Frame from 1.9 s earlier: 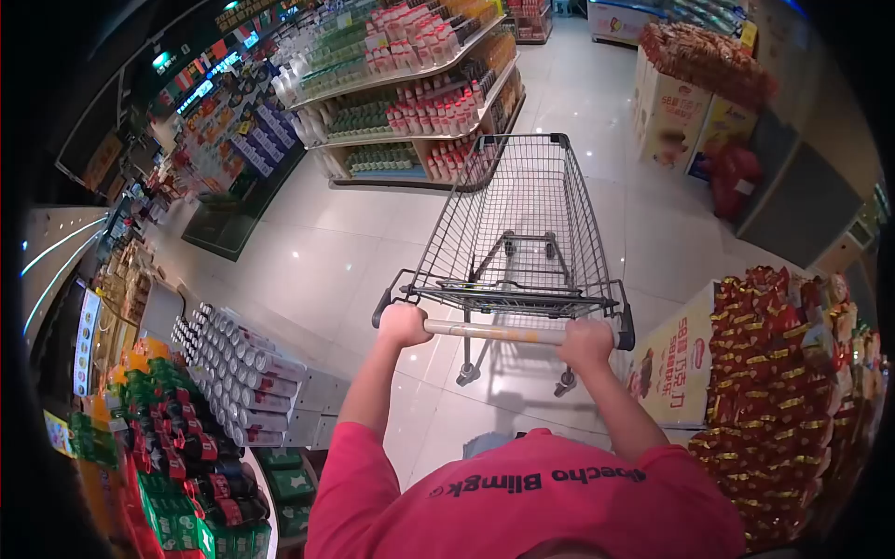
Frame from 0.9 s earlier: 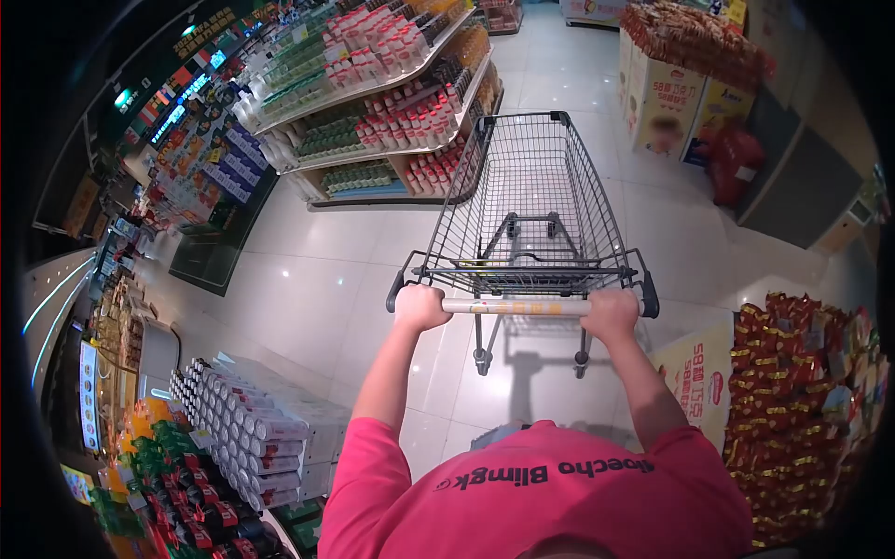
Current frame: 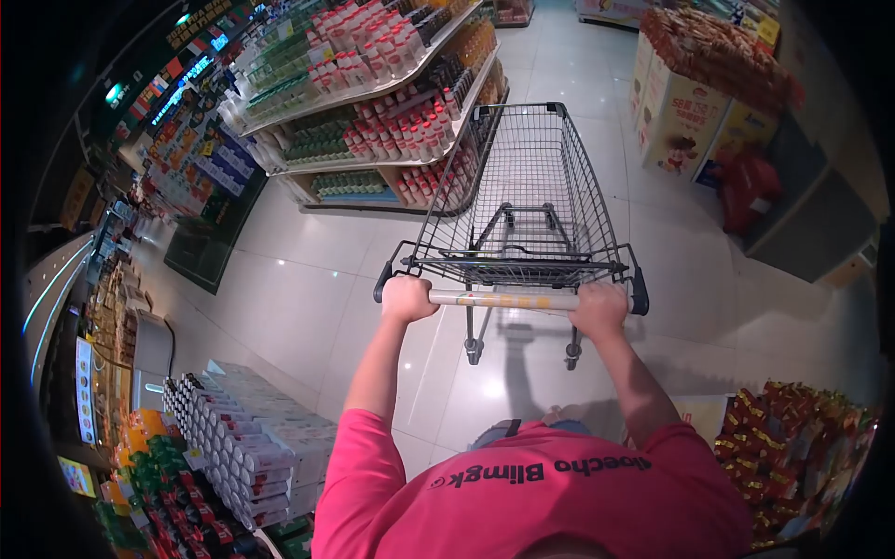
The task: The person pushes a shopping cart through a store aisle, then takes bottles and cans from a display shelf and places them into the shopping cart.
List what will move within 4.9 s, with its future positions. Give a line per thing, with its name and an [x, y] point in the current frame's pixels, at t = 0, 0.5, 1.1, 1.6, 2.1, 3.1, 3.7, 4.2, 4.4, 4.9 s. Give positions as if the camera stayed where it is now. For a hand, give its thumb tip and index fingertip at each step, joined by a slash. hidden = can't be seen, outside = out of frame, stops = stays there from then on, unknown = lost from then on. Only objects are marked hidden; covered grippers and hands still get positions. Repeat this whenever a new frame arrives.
metal shopping cart: [519, 207] [503, 160] [498, 123] [522, 97] [530, 80] [513, 63] [505, 52] [497, 52] stops
left hand: [432, 301]/[422, 298] [432, 246]/[424, 244] [443, 191]/[436, 190] [464, 158]/[457, 157] [476, 134]/[469, 133] [477, 109]/[471, 107] [481, 99]/[471, 96] [416, 71]/[402, 66] [403, 66]/[384, 62] [399, 60]/[383, 58]
right hand: [577, 303]/[583, 300] [565, 243]/[570, 240] [560, 190]/[566, 189] [576, 160]/[579, 156] [578, 137]/[581, 132] [565, 114]/[575, 112] [506, 81]/[506, 85] [486, 84]/[489, 90] stops

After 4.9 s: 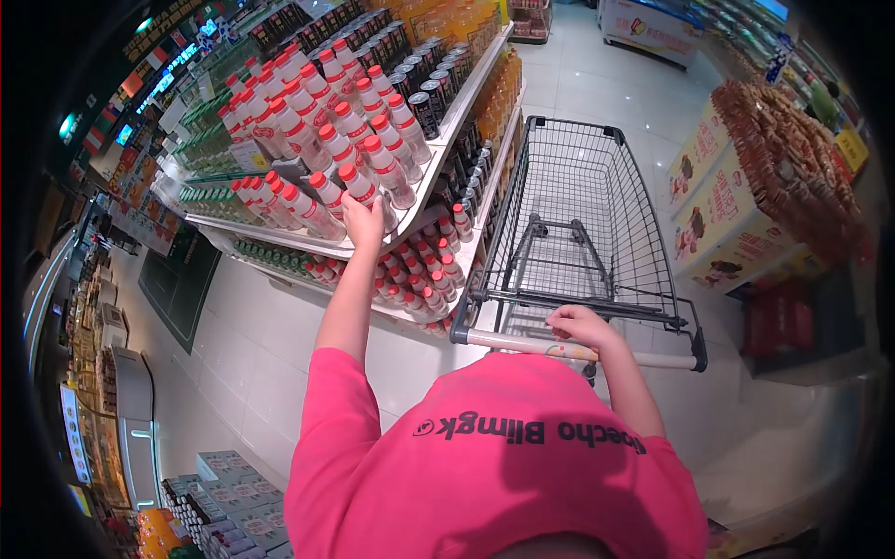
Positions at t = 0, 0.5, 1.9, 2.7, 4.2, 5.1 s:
metal shopping cart: [576, 231] [573, 229] [570, 231] [564, 235] [561, 255] [553, 262]
clear bottle with red cap: [366, 197] [387, 207] [697, 339] [709, 337] [731, 222] [657, 253]
left hand: [379, 198]/[348, 190] [399, 214]/[367, 195] [624, 356]/[606, 356] [625, 345]/[611, 350] [666, 334]/[660, 342] [644, 357]/[644, 364]
right hand: [549, 320]/[548, 325] [545, 327]/[545, 330] [688, 342]/[702, 324] [700, 348]/[714, 329] [725, 231]/[721, 213] [648, 270]/[638, 257]

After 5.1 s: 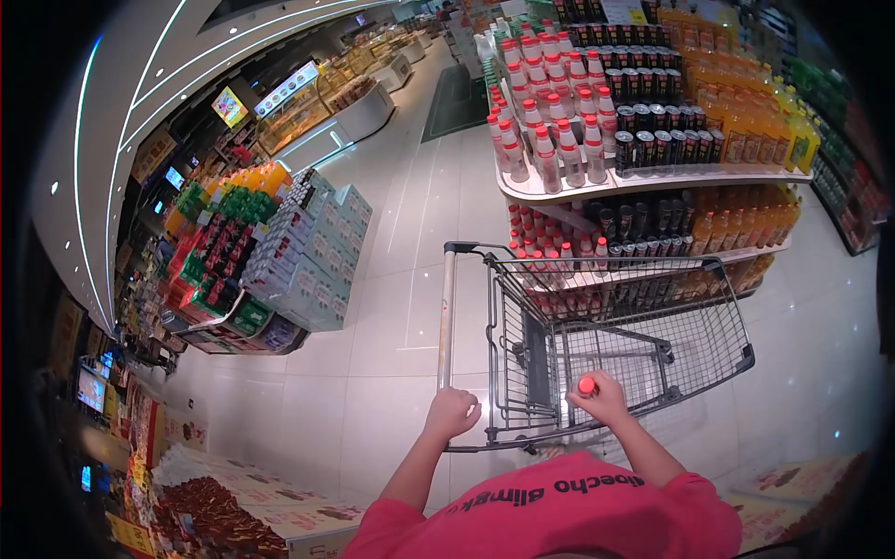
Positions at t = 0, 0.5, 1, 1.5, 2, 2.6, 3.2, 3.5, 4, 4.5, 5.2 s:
metal shopping cart: [594, 342] [595, 316] stops
clear bottle with red cap: [585, 395] [570, 394] [564, 399] [558, 403] [555, 399] stops
clear bottle with red cap: [547, 159] [547, 159] [547, 159] [547, 159] [547, 159] [540, 161] [565, 311] [557, 348] [551, 364] [561, 375] [566, 379]
left hand: [477, 405]/[471, 407] [472, 360]/[473, 345] [676, 188]/[675, 189] [603, 241]/[601, 205] [560, 188]/[535, 166] [554, 171]/[534, 167] [574, 333]/[564, 310] [552, 365]/[543, 338] [553, 370]/[541, 369] [570, 361]/[557, 370] [569, 366]/[556, 369]
right hand: [572, 398]/[584, 384] [564, 397]/[569, 386] [566, 404]/[566, 396] [560, 409]/[557, 400] [552, 397]/[551, 390] [556, 390]/[549, 386] [576, 323]/[562, 294] [558, 354]/[552, 339] [546, 377]/[542, 369] [581, 393]/[575, 386] [650, 382]/[646, 375]

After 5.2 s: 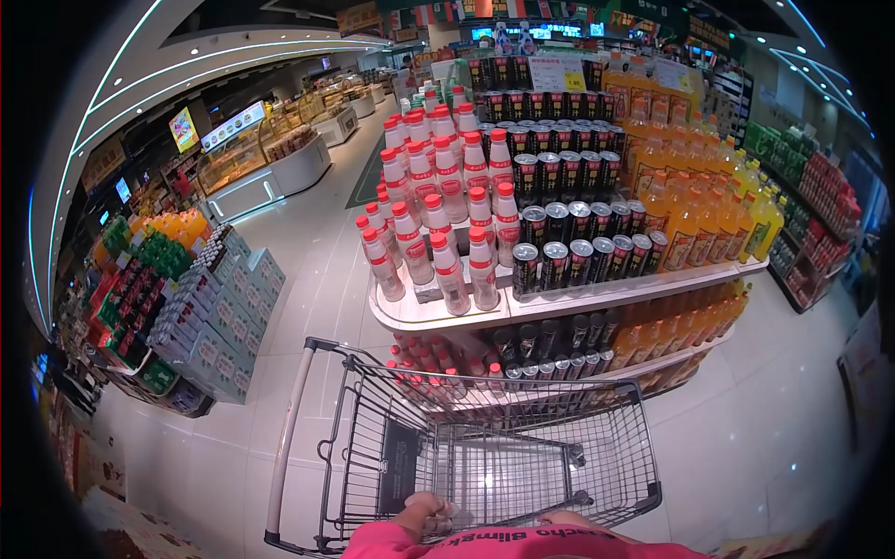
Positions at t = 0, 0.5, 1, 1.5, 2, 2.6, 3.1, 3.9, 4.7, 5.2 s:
clear bottle with red cap: [449, 274] [449, 274] [449, 274] [449, 274] [449, 274] [449, 274] [449, 274] [449, 274] [447, 276] [461, 366]
left hand: [445, 507]/[433, 505] [441, 506]/[429, 508] [442, 517]/[424, 505] [430, 509]/[422, 507] [431, 506]/[421, 503] [436, 506]/[417, 501] [433, 505]/[420, 501] [443, 472]/[432, 465] [456, 259]/[431, 247] [465, 370]/[444, 340]

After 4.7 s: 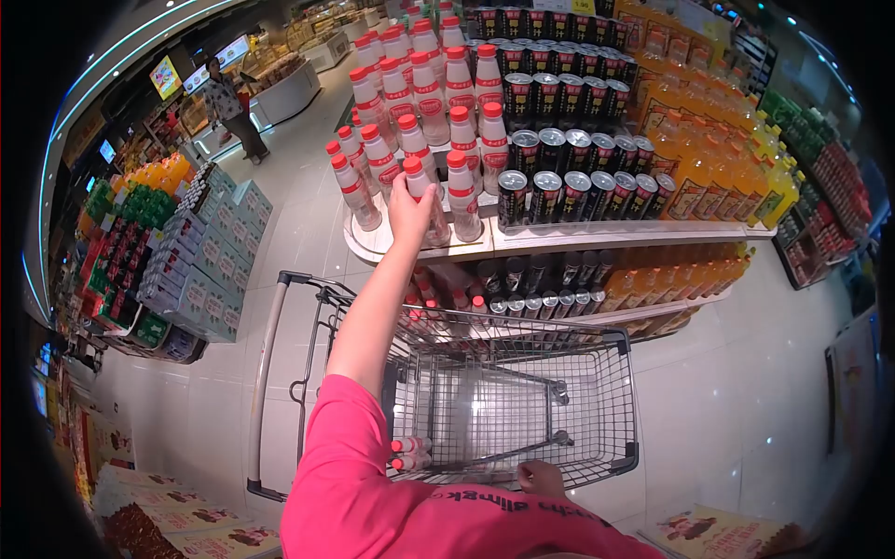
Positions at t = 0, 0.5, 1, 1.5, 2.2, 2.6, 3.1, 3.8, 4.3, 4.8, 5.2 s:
clear bottle with red cap: [427, 204] [434, 307] [477, 464] [454, 473] [434, 440] [405, 397] [407, 429] stops
left hand: [433, 187]/[406, 173] [430, 321]/[407, 285] [470, 495]/[466, 465] [444, 500]/[424, 468] [433, 450]/[422, 439] [405, 414]/[398, 411] [395, 424]/[394, 422] [413, 426]/[409, 420] [405, 416]/[407, 420] [396, 428]/[395, 420] [432, 472]/[430, 464]
right hand: [520, 474]/[520, 471] [513, 470]/[515, 462] [466, 495]/[460, 464] [457, 494]/[446, 470] [495, 478]/[489, 459] [529, 484]/[532, 474] [531, 479]/[534, 475] stops

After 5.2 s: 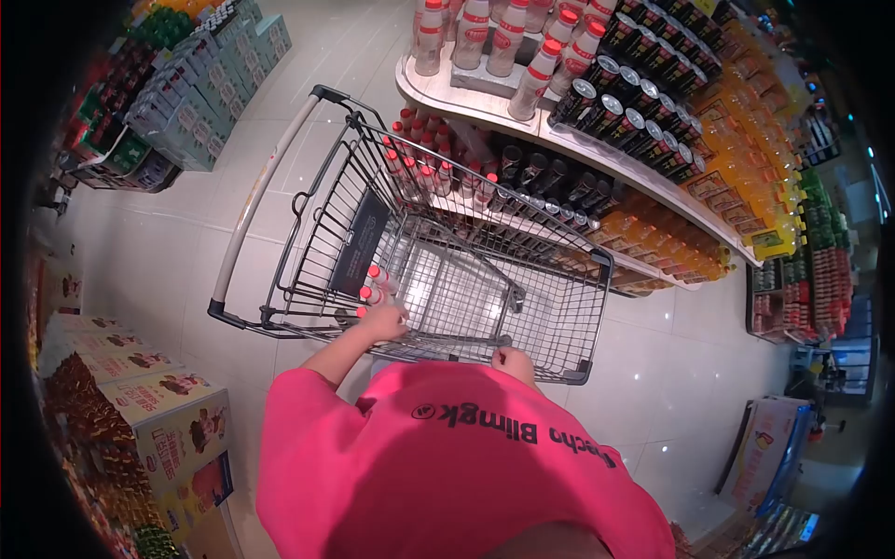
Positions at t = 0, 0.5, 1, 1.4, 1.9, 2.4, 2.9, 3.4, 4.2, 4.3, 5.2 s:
left hand: [403, 327]/[402, 318] [397, 333]/[389, 331] [398, 335]/[390, 330] [396, 333]/[386, 328] [395, 331]/[386, 325] [394, 330]/[384, 328] [393, 330]/[384, 328] [395, 331]/[387, 330] [393, 332]/[384, 334] [394, 334]/[384, 336] [396, 328]/[392, 328]
right hand: [495, 356]/[498, 357] [497, 360]/[497, 357] [495, 360]/[494, 358] [494, 359]/[495, 357] [489, 360]/[491, 356] [492, 356]/[493, 353] [497, 352]/[497, 349] [499, 350]/[497, 346] [491, 352]/[493, 354] [490, 352]/[494, 354] [525, 138]/[553, 121]

